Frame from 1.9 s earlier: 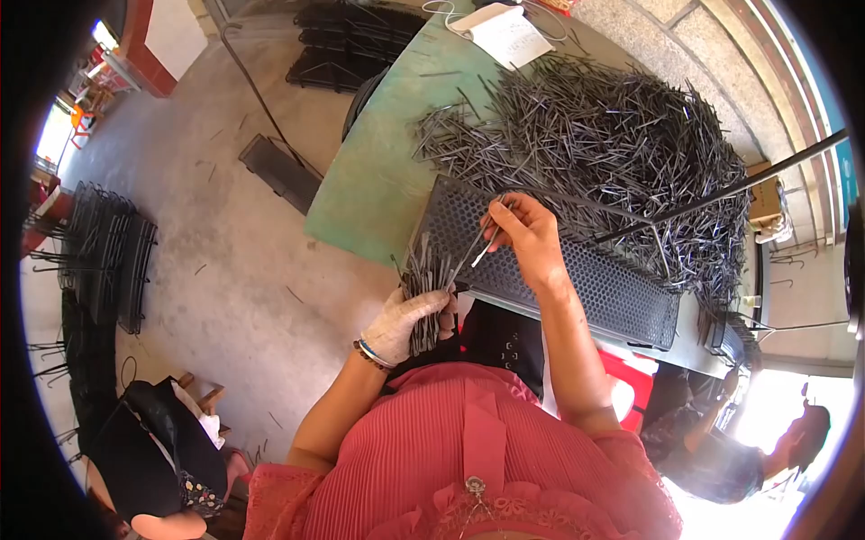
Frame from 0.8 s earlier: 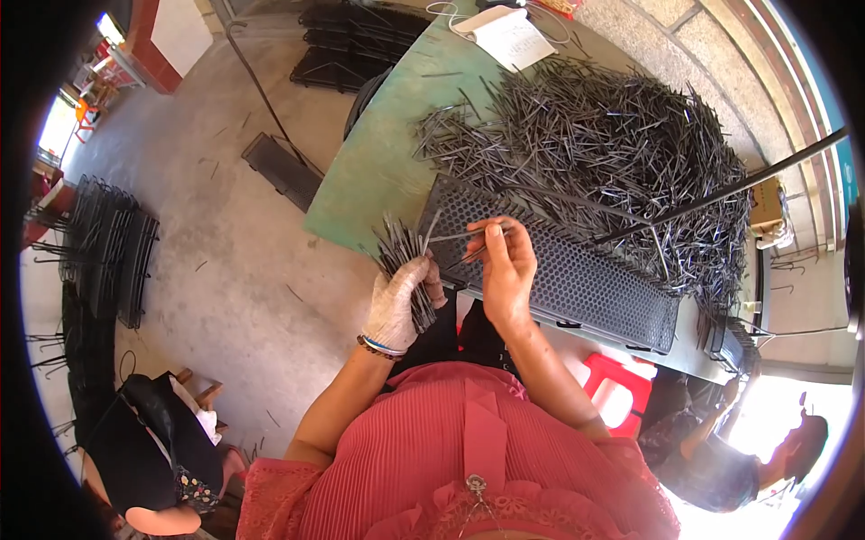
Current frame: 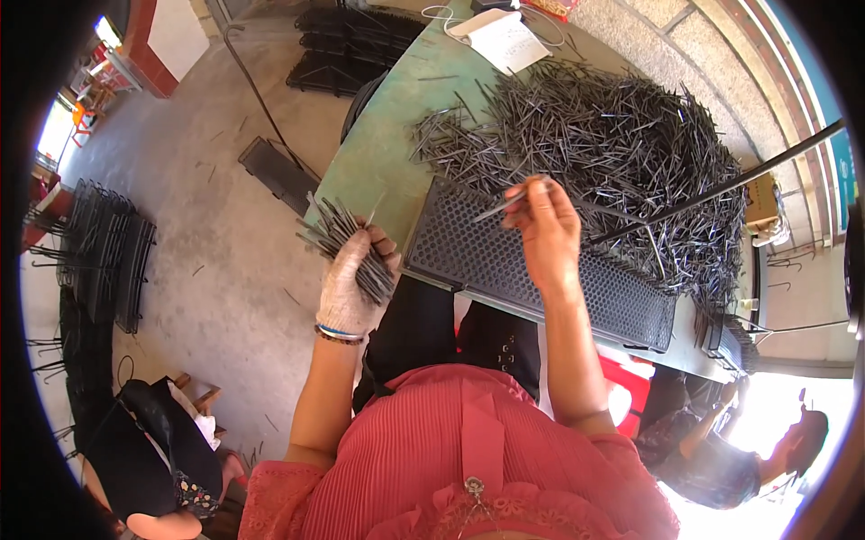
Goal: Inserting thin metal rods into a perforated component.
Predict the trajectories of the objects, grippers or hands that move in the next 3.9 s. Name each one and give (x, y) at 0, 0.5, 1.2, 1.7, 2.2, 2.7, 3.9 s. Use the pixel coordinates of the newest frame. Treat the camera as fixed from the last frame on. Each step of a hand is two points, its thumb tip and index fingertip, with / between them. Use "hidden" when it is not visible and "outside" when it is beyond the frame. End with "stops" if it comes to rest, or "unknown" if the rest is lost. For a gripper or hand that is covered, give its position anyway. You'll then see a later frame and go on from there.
bundle of thin metal rods: (354, 251) (362, 206) (382, 282) (394, 288) (410, 293) hidden (437, 296)
small bunch of thin metal rods: (503, 205) (450, 173) (443, 173) hidden hidden hidden hidden
left hand: (359, 231)/(365, 225) (382, 209)/(370, 193) (391, 277)/(405, 270) (406, 287)/(419, 279) (421, 294)/(433, 286) unknown
right hand: (538, 184)/(523, 183) (458, 168)/(459, 163) (447, 180)/(450, 167) (446, 185)/(445, 167) (446, 192)/(441, 172) (458, 181)/(449, 156) (493, 172)/(487, 159)

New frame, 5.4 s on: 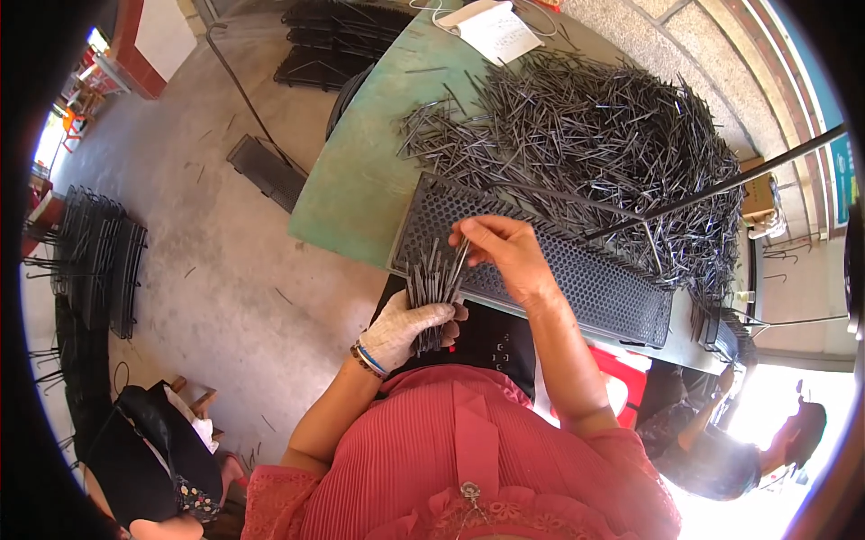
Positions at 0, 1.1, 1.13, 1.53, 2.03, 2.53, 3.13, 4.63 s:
bundle of thin metal rods: (431, 297) (417, 290) (417, 289) (415, 291) (416, 292) (415, 293) (421, 295) (435, 303)
left hand: (449, 308)/(455, 299) (438, 298)/(442, 294) (437, 298)/(442, 293) (434, 295)/(443, 293) (433, 297)/(441, 291) (434, 298)/(440, 292) (440, 301)/(445, 299) (456, 312)/(461, 304)
right hand: (465, 225)/(455, 229) (481, 174)/(478, 163) (480, 175)/(476, 165) (469, 180)/(468, 169) (467, 183)/(465, 173) (461, 194)/(459, 175) (463, 188)/(458, 168) (458, 271)/(454, 269)

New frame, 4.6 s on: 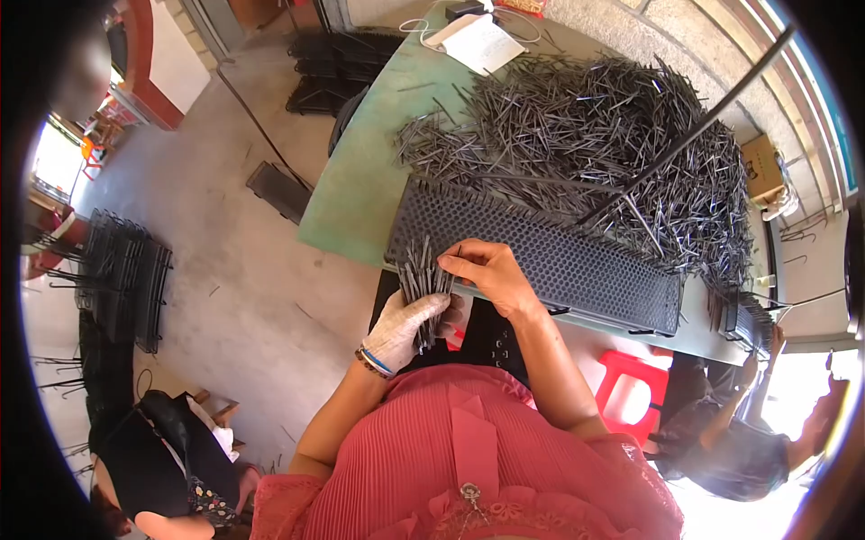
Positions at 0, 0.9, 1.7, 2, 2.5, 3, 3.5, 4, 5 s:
right hand: (445, 260)/(443, 260) (464, 176)/(468, 169) (457, 189)/(461, 179) (461, 190)/(464, 176) (463, 187)/(470, 162) (452, 180)/(455, 172) (458, 184)/(462, 178) (459, 180)/(460, 172) (466, 175)/(467, 165)

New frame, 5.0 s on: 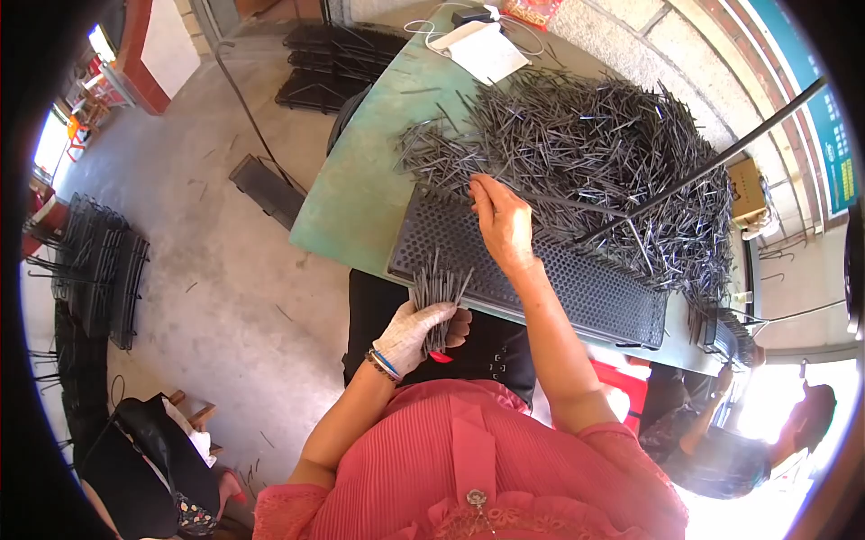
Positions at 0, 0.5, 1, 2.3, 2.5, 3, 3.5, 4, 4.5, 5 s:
bundle of thin metal rods: (437, 302) (443, 304) (443, 293) (449, 309) (449, 310) (450, 309) (450, 310) (449, 306) (451, 302) (455, 308)
left hand: (449, 308)/(457, 307) (455, 308)/(464, 310) (458, 299)/(465, 295) (467, 315)/(473, 312) (468, 316)/(472, 312) (468, 314)/(474, 311) (468, 316)/(473, 312) (470, 314)/(476, 309) (467, 308)/(475, 305) (473, 316)/(480, 312)
right hand: (475, 188)/(476, 178) (474, 203)/(472, 191) (475, 259)/(470, 260) (488, 194)/(489, 187) (483, 192)/(485, 184) (478, 199)/(480, 192) (480, 206)/(484, 197) (483, 232)/(486, 226) (507, 241)/(501, 240) (514, 203)/(516, 193)

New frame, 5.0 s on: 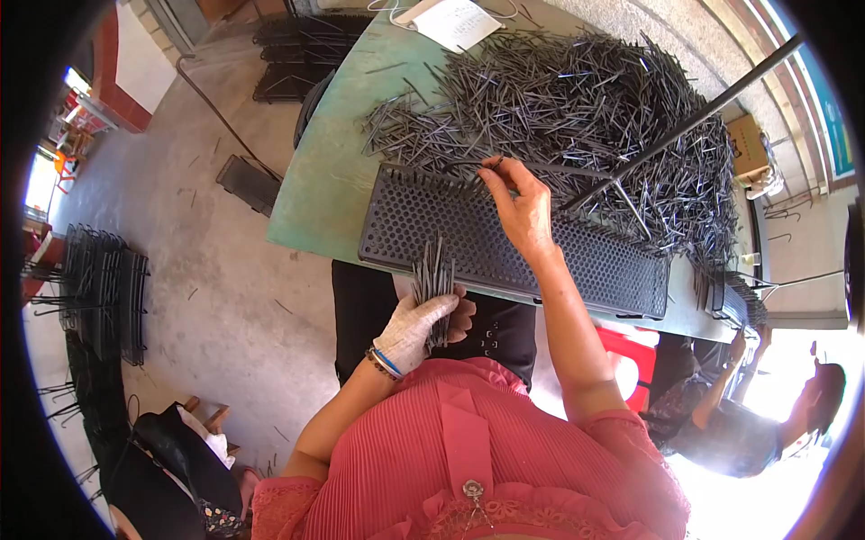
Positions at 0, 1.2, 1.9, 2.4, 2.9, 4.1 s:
bundle of thin metal rods: (434, 290) (438, 292) (441, 286) (450, 291) stops
right hand: (486, 173)/(488, 162) (468, 187)/(468, 173) (474, 193)/(475, 177) (482, 221)/(472, 225) (512, 175)/(509, 161) (492, 196)/(491, 180)

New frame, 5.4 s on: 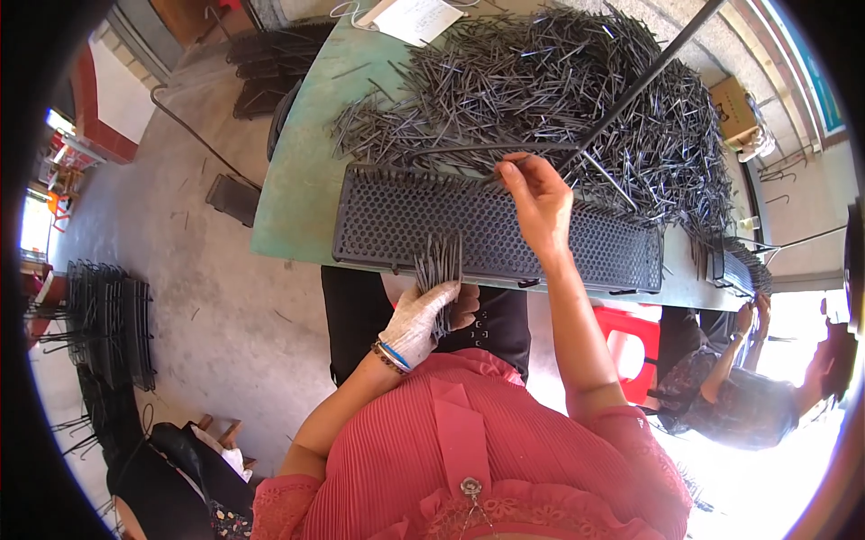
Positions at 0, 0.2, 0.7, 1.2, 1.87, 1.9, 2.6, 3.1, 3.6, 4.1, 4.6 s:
right hand: (504, 168)/(503, 164) (494, 171)/(497, 162) (495, 172)/(500, 162) (484, 180)/(490, 168) (479, 180)/(484, 171) (480, 180)/(484, 172) (479, 180)/(483, 171) (470, 236)/(470, 240) (515, 170)/(516, 161) (512, 175)/(514, 165) (520, 173)/(520, 165)

